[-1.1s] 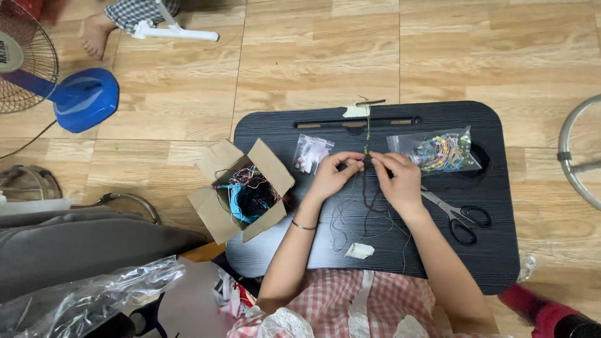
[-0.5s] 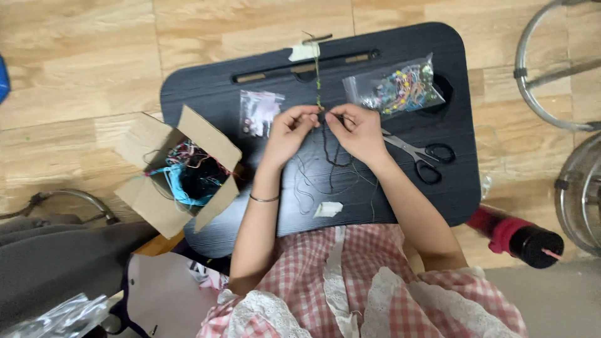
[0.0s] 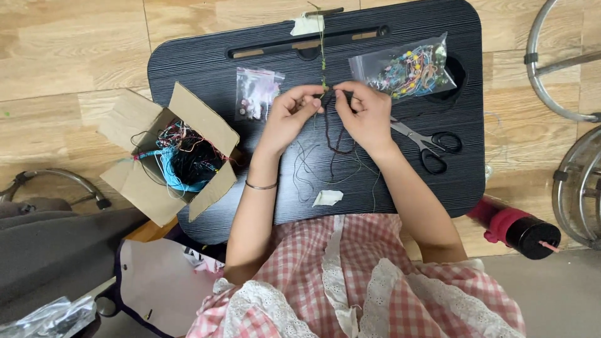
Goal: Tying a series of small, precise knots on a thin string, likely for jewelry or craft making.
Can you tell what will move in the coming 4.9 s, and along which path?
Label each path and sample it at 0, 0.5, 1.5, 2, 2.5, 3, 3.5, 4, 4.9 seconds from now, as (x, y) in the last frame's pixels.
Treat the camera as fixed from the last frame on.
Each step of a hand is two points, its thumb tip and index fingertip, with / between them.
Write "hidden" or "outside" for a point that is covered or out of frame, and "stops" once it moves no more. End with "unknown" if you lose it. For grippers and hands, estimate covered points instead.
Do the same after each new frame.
left hand: (322, 100)/(327, 87) (321, 103)/(328, 92) (321, 96)/(327, 90) (323, 99)/(327, 91) (319, 100)/(323, 100) (321, 101)/(324, 107) (328, 116)/(326, 123) (330, 116)/(331, 124) (330, 107)/(323, 114)
right hand: (342, 90)/(335, 90) (343, 84)/(338, 82) (335, 96)/(333, 98) (334, 94)/(332, 93) (336, 86)/(335, 86) (330, 96)/(330, 93) (337, 93)/(335, 93) (335, 95)/(332, 96) (331, 106)/(326, 99)

